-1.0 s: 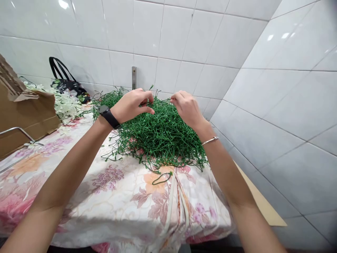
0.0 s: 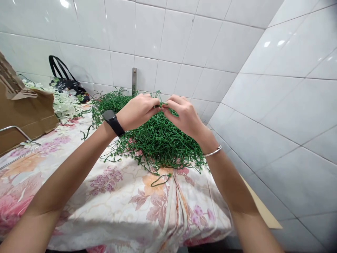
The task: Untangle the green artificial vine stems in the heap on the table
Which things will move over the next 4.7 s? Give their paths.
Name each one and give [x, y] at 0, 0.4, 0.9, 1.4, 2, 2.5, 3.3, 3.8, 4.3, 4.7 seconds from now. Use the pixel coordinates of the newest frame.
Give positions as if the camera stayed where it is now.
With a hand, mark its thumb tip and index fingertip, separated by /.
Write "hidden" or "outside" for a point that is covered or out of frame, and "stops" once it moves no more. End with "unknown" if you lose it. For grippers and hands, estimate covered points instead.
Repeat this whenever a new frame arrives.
right hand: [165, 108]/[164, 111] [163, 113]/[166, 116] [164, 112]/[169, 118] [164, 112]/[169, 121] [174, 105]/[174, 111] [164, 110]/[161, 109] [167, 110]/[161, 113] [164, 110]/[163, 113] [165, 111]/[169, 119] [172, 104]/[180, 117]

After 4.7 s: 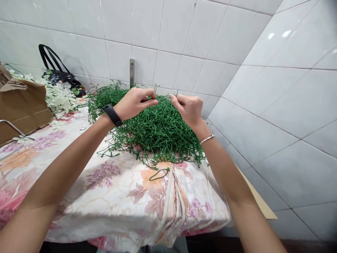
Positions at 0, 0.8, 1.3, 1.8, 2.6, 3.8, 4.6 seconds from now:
branched green artificial vine stem: [153, 95] [156, 96] [158, 98] [159, 97] [144, 90] [147, 96] [159, 93]
left hand: [158, 103]/[154, 105] [157, 104]/[156, 104] [160, 102]/[155, 104] [159, 100]/[155, 104] [151, 102]/[151, 97] [149, 107]/[157, 86] [161, 104]/[159, 100]
right hand: [172, 96]/[180, 110] [160, 104]/[162, 107] [162, 103]/[160, 110] [162, 105]/[166, 113] [166, 107]/[165, 99] [170, 108]/[173, 103] [162, 100]/[160, 102]

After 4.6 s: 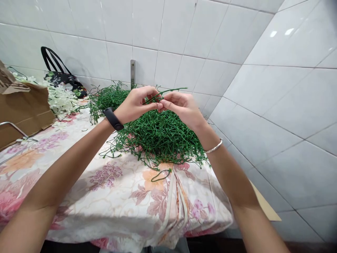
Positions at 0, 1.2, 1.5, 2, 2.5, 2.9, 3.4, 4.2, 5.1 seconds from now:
branched green artificial vine stem: [161, 95] [161, 103] [161, 103] [160, 104] [160, 92] [158, 92] [162, 99] [159, 102] [165, 98]
left hand: [162, 105]/[160, 101] [161, 104]/[157, 107] [161, 103]/[156, 107] [160, 104]/[155, 107] [161, 99]/[160, 101] [157, 106]/[159, 92] [157, 104]/[160, 104] [155, 104]/[158, 104] [162, 103]/[150, 113]
right hand: [164, 101]/[161, 104] [164, 104]/[172, 114] [164, 104]/[170, 113] [163, 104]/[168, 114] [172, 97]/[177, 107] [166, 100]/[164, 103] [165, 102]/[166, 104] [163, 104]/[161, 106] [159, 109]/[165, 115]

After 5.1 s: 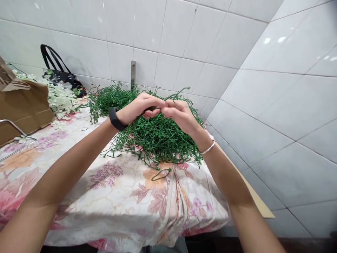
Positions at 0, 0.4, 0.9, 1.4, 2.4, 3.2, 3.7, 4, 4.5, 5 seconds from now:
branched green artificial vine stem: [167, 99] [165, 99] [163, 99] [148, 90] [143, 92] [156, 106] [160, 110] [162, 108] [160, 111] [159, 99]
left hand: [165, 104]/[153, 114] [170, 102]/[150, 115] [168, 107]/[149, 115] [160, 95]/[145, 106] [151, 93]/[153, 101] [161, 109]/[160, 104] [161, 114]/[153, 117] [162, 110]/[156, 113] [162, 115]/[151, 118] [162, 112]/[147, 116]
right hand: [162, 109]/[167, 116] [166, 101]/[173, 113] [166, 105]/[173, 115] [175, 96]/[181, 114] [171, 101]/[171, 99] [163, 110]/[163, 112] [160, 114]/[161, 115] [161, 110]/[162, 113] [163, 112]/[165, 119] [166, 110]/[174, 117]

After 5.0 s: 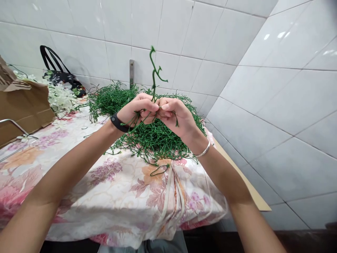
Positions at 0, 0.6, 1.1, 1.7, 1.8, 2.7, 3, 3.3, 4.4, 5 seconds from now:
branched green artificial vine stem: [154, 95] [155, 89] [162, 93] [167, 106] [167, 106] [164, 100] [166, 102] [171, 100] [136, 96] hidden
short curved green vine sprig: hidden hidden hidden hidden hidden hidden hidden hidden [163, 90] [174, 80]
left hand: [158, 108]/[143, 112] [161, 102]/[143, 107] unknown
right hand: [162, 105]/[170, 112] [165, 97]/[172, 107] [166, 98]/[164, 103] [167, 107]/[172, 113] [166, 107]/[173, 113] [164, 102]/[167, 102] [162, 103]/[167, 104] [172, 92]/[172, 100] [165, 93]/[165, 99] [180, 83]/[179, 88]

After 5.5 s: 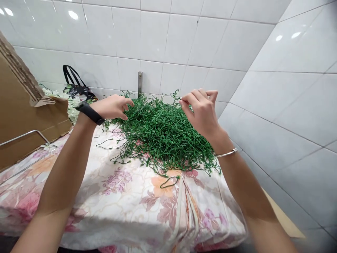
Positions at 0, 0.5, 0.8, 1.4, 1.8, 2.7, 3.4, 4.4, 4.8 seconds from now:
short curved green vine sprig: [176, 97] [171, 92] [171, 99] [178, 110] [190, 126] [200, 104] [192, 117] [178, 115] [178, 118]
left hand: [128, 118]/[134, 106] [165, 98]/[163, 103] [170, 107]/[168, 106] [178, 115]/[178, 113] [180, 122]/[190, 122] [182, 114]/[182, 122] [181, 121]/[187, 122] [168, 115]/[169, 129] [183, 121]/[183, 127]
right hand: [183, 100]/[181, 104] [181, 103]/[178, 105] [178, 109]/[175, 110] [188, 116]/[182, 110] [202, 121]/[196, 130] unknown

